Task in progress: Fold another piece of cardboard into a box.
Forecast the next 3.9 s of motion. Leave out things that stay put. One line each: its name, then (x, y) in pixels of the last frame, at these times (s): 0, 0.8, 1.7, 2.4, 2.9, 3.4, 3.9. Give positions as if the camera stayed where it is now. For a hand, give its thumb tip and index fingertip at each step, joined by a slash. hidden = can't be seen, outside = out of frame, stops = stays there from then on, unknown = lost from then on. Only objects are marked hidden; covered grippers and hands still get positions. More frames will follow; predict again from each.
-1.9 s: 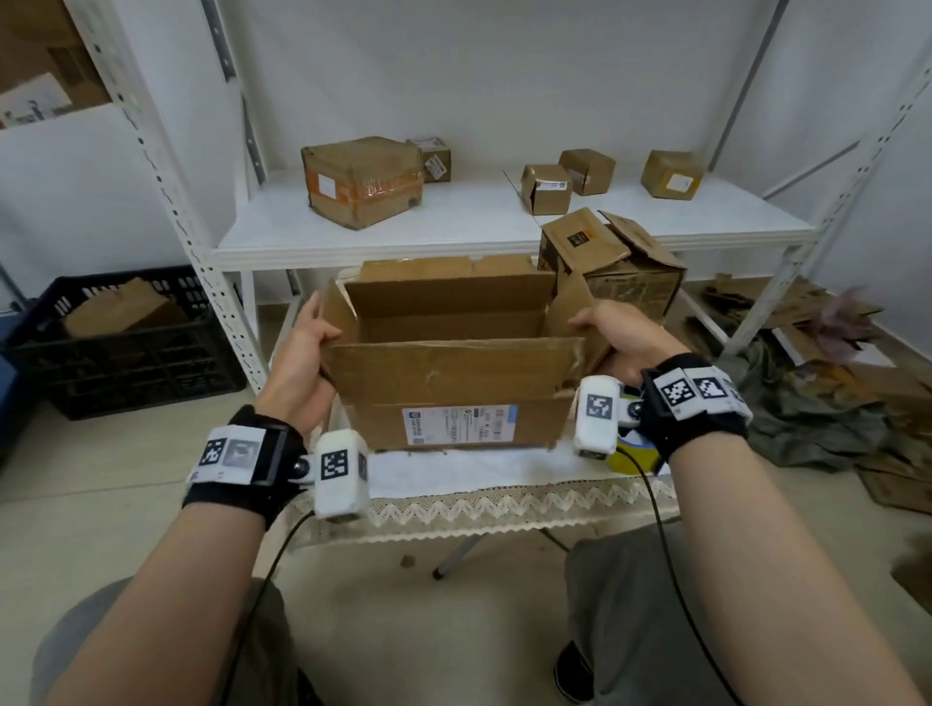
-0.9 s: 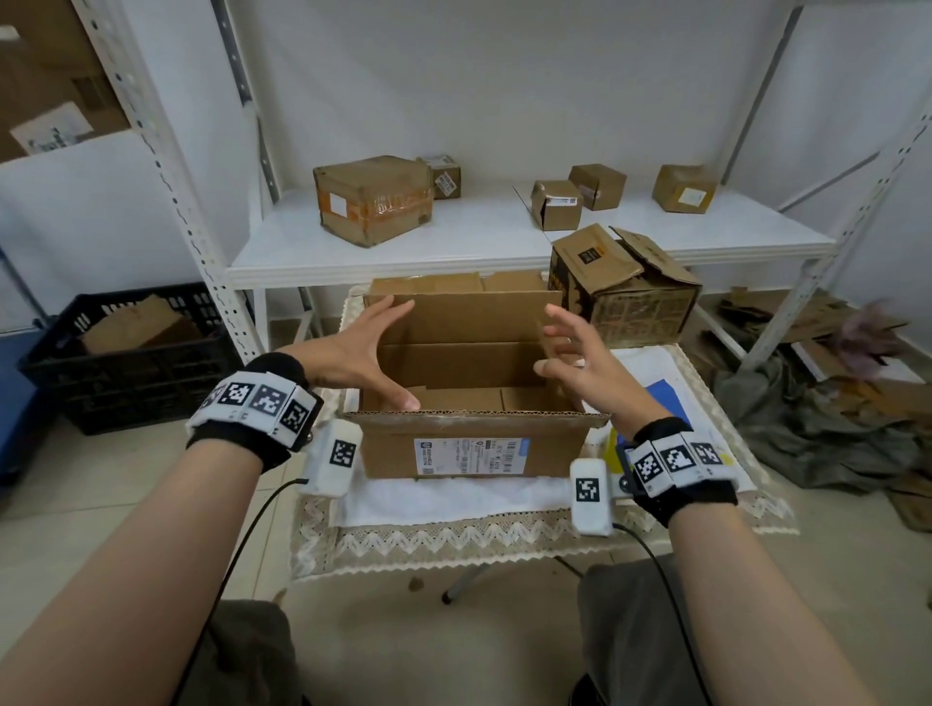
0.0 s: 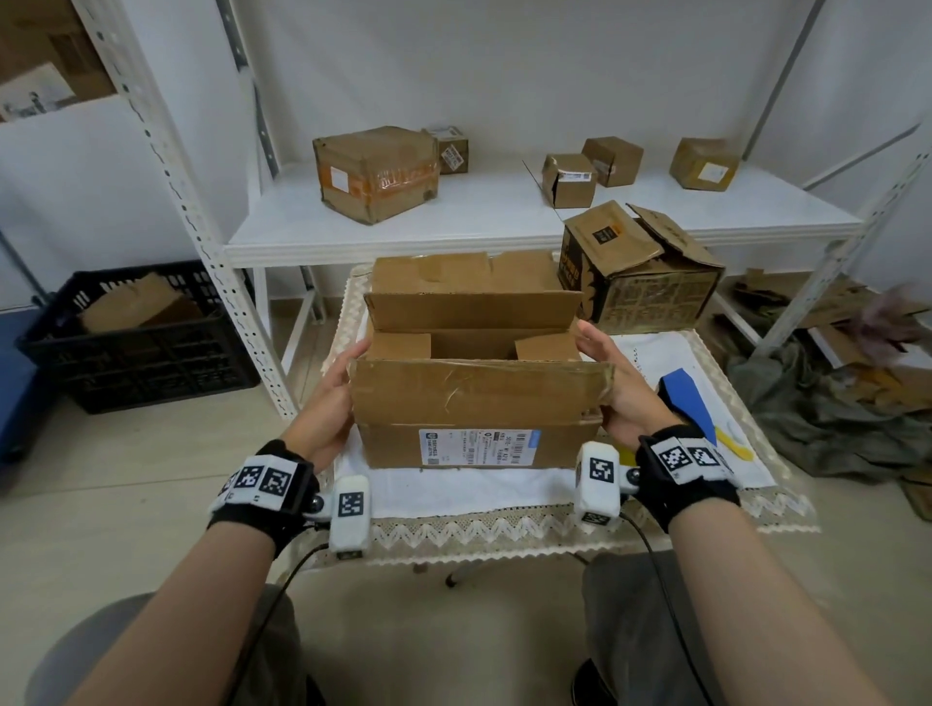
left hand: (379, 385)/(373, 339) (360, 366)/(388, 374) (391, 391)/(385, 350) (428, 378)/(417, 288) (453, 389)/(447, 338) (470, 399)/(454, 346) (403, 373)/(373, 395)
right hand: (571, 368)/(577, 324) (599, 324)/(586, 318) (567, 365)/(570, 328) (470, 396)/(481, 349) (479, 387)/(485, 346) (566, 365)/(576, 325) (559, 358)/(558, 347)

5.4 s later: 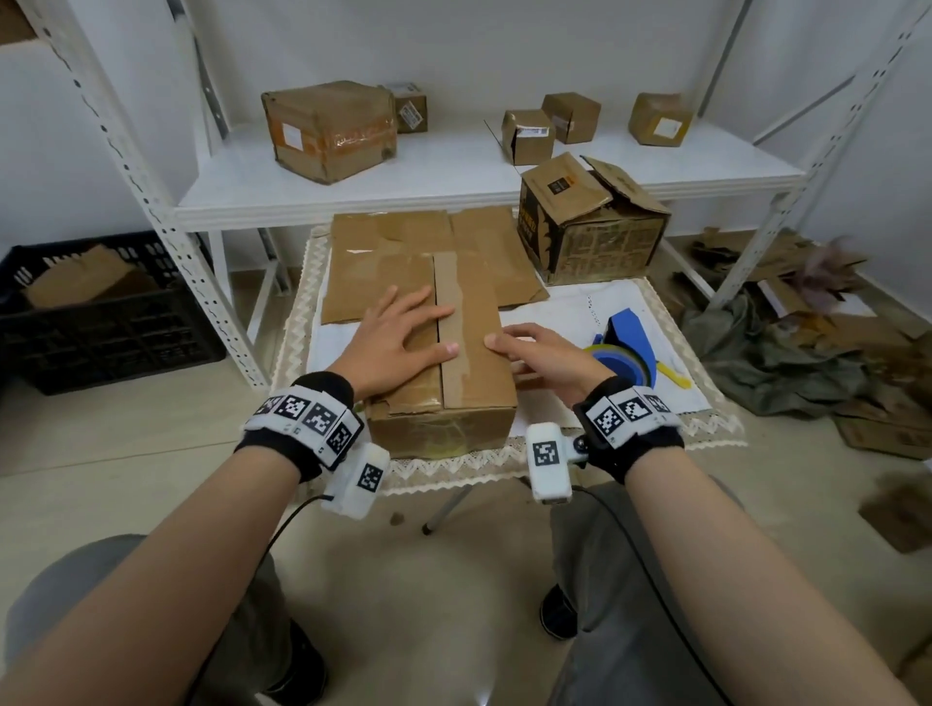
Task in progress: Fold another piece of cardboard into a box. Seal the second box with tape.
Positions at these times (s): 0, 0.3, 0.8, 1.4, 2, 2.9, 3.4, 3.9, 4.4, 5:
blue tape dispenser with yellow roll: (622, 352) (611, 373) (607, 361) (481, 289) (466, 299) (509, 254) (567, 269) (577, 292) (626, 309) (563, 327)
strip of clear tape: hidden hidden hidden hidden hidden (418, 245) (412, 246) (414, 265) (402, 283) (350, 258)
left hand: (456, 345)/(451, 304) (453, 346)/(447, 304) (454, 344)/(450, 305) (441, 331)/(443, 310) (402, 263)/(407, 292) (381, 236)/(384, 237) (308, 223)/(310, 230) (302, 236)/(300, 244) (196, 248)/(197, 252) (160, 180)/(150, 181)
right hand: (485, 333)/(498, 334) (615, 344)/(650, 318) (621, 361)/(653, 326) (502, 308)/(512, 227) (505, 326)/(485, 234) (542, 278)/(540, 189) (592, 289)/(588, 220) (608, 316)/(594, 251) (657, 353)/(647, 286) (556, 359)/(578, 303)

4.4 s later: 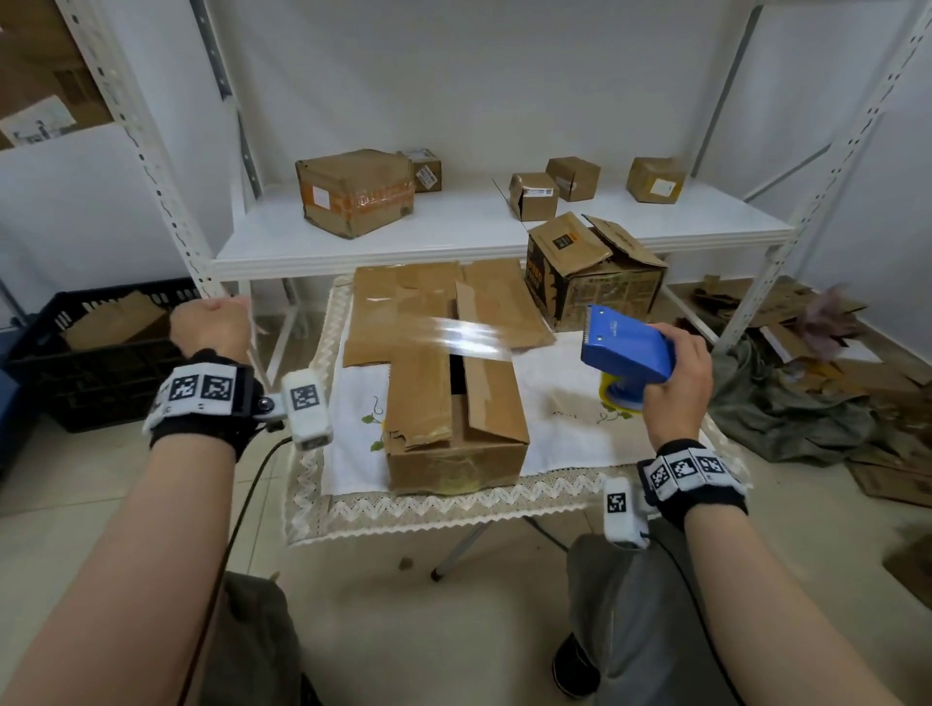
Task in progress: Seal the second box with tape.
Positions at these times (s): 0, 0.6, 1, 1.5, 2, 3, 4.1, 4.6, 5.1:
long cardboard box with white shipping label: (456, 396) (456, 396) (456, 396) (484, 395) (492, 411) (491, 425) (482, 418) (495, 425) (500, 417)
blue tape dispenser with yellow roll: (626, 355) (563, 372) (580, 357) (634, 346) (648, 326) (685, 331) (660, 356) (621, 357) (611, 370)
strip of clear tape: (422, 330) (377, 309) (450, 296) hidden hidden (555, 360) hidden hidden hidden
left hand: (240, 299)/(240, 302) (219, 243)/(212, 245) (377, 207)/(349, 208) (352, 187)/(321, 191) (552, 318)/(542, 291) (555, 353)/(555, 348) (528, 333)/(521, 332) (556, 359)/(534, 341) (557, 344)/(544, 342)
right hand: (659, 396)/(647, 334) (564, 401)/(583, 349) (579, 385)/(606, 335) (614, 360)/(651, 328) (609, 355)/(645, 311) (620, 377)/(630, 322) (634, 400)/(634, 338) (592, 393)/(607, 341) (576, 358)/(600, 356)

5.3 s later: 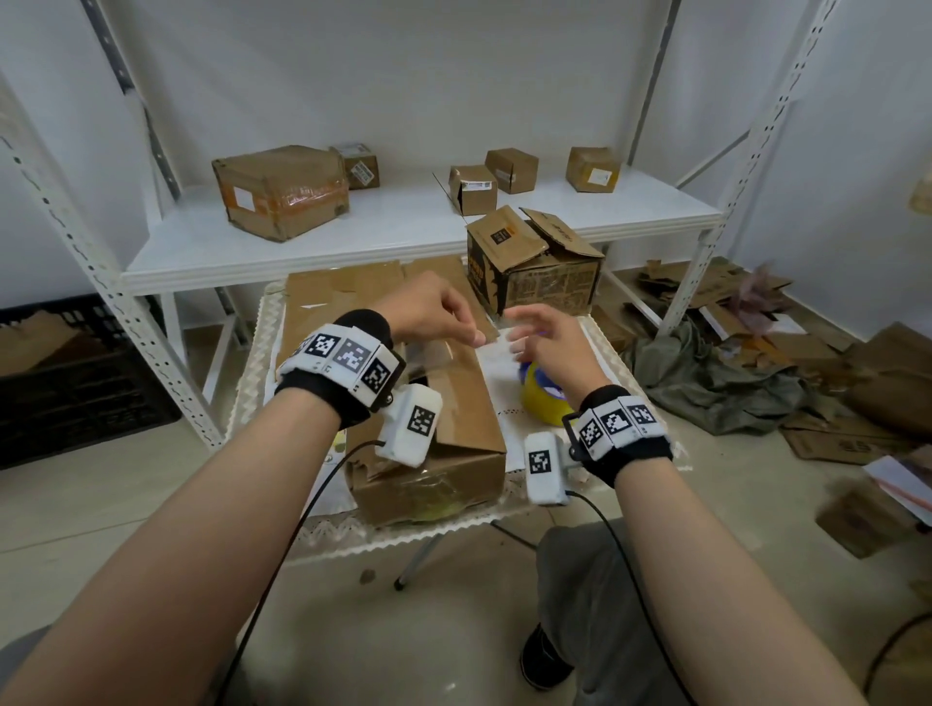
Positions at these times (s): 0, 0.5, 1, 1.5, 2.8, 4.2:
long cardboard box with white shipping label: (434, 426) (418, 423) (401, 425) (391, 428) (391, 420) (391, 420)
strip of clear tape: (478, 357) (453, 302) (417, 320) (405, 332) (429, 229) (419, 256)
left hand: (483, 340)/(474, 341) (467, 269)/(460, 268) (439, 278)/(435, 276) (418, 294)/(411, 288) (413, 221)/(406, 223) (403, 191)/(372, 172)
right hand: (531, 344)/(510, 316) (510, 315)/(477, 327) (378, 353)/(405, 310) (360, 426)/(421, 334) (439, 209)/(444, 222) (448, 212)/(471, 192)

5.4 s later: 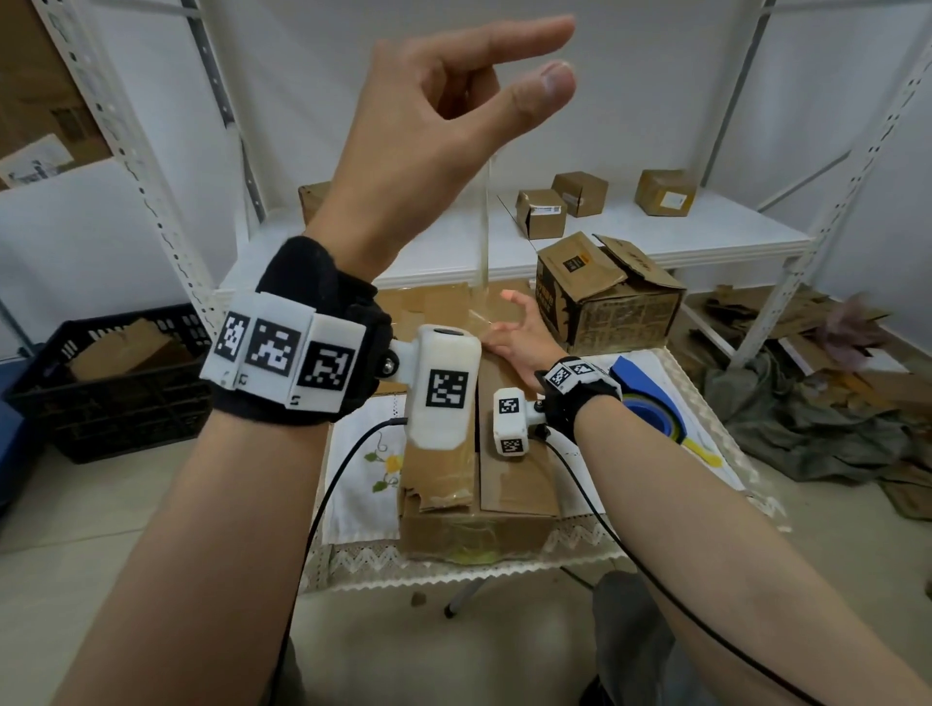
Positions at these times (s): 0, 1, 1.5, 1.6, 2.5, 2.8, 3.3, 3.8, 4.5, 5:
strip of clear tape: (485, 233) (501, 238) (488, 231) (487, 236) (500, 238) (490, 246) (493, 250) (492, 249) (494, 269) (506, 254)
left hand: (554, 72)/(552, 30) (590, 96)/(598, 36) (582, 76)/(575, 12) (583, 83)/(573, 21) (587, 49)/(591, 21) (577, 70)/(582, 42) (580, 73)/(585, 44) (579, 63)/(580, 29) (626, 95)/(623, 61) (614, 91)/(606, 74)
right hand: (475, 350)/(494, 300) (488, 335)/(479, 312) (469, 357)/(476, 306) (472, 360)/(473, 309) (468, 356)/(472, 326) (468, 359)/(475, 330) (467, 357)/(474, 341) (468, 354)/(469, 344) (470, 356)/(475, 346) (478, 346)/(473, 319)

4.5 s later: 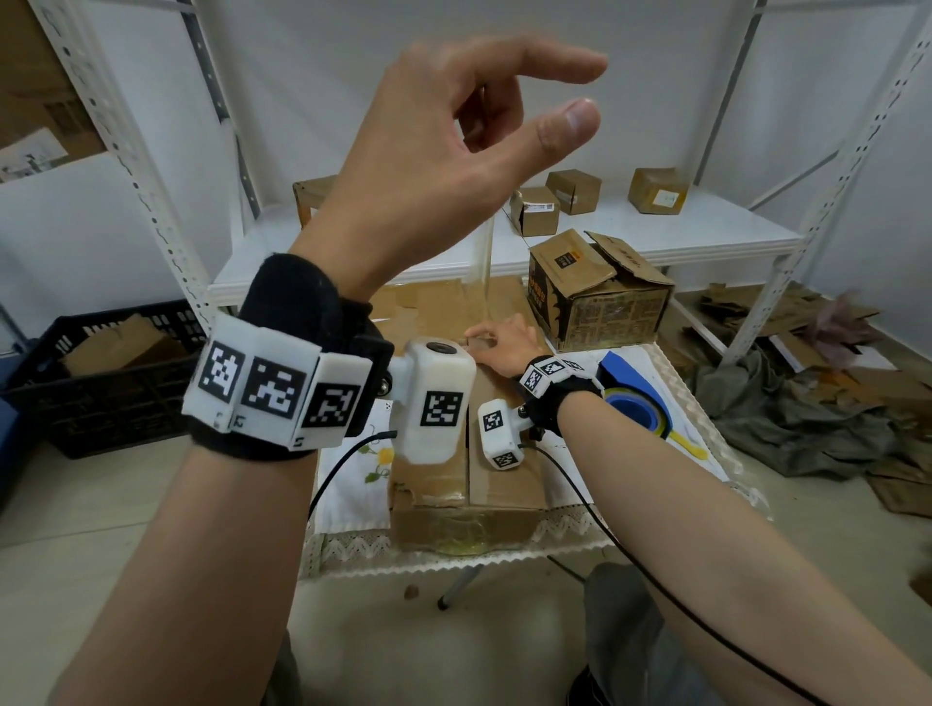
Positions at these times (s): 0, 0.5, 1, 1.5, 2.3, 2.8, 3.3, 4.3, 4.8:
strip of clear tape: (482, 262) (493, 248) (481, 251) (480, 251) (473, 269) (470, 272) (479, 288) (468, 375) (471, 367)
left hand: (595, 92)/(596, 59) (585, 88)/(580, 72) (593, 92)/(582, 64) (592, 84)/(571, 51) (579, 122)/(562, 100) (562, 153)/(553, 137) (518, 232)/(500, 173) (452, 421)/(402, 420) (449, 380)/(419, 376)
right hand: (460, 350)/(466, 340) (469, 339)/(464, 313) (460, 347)/(457, 308) (460, 356)/(454, 315) (498, 353)/(464, 327) (463, 350)/(465, 324) (459, 365)/(460, 330) (454, 368)/(459, 336) (452, 368)/(450, 351)

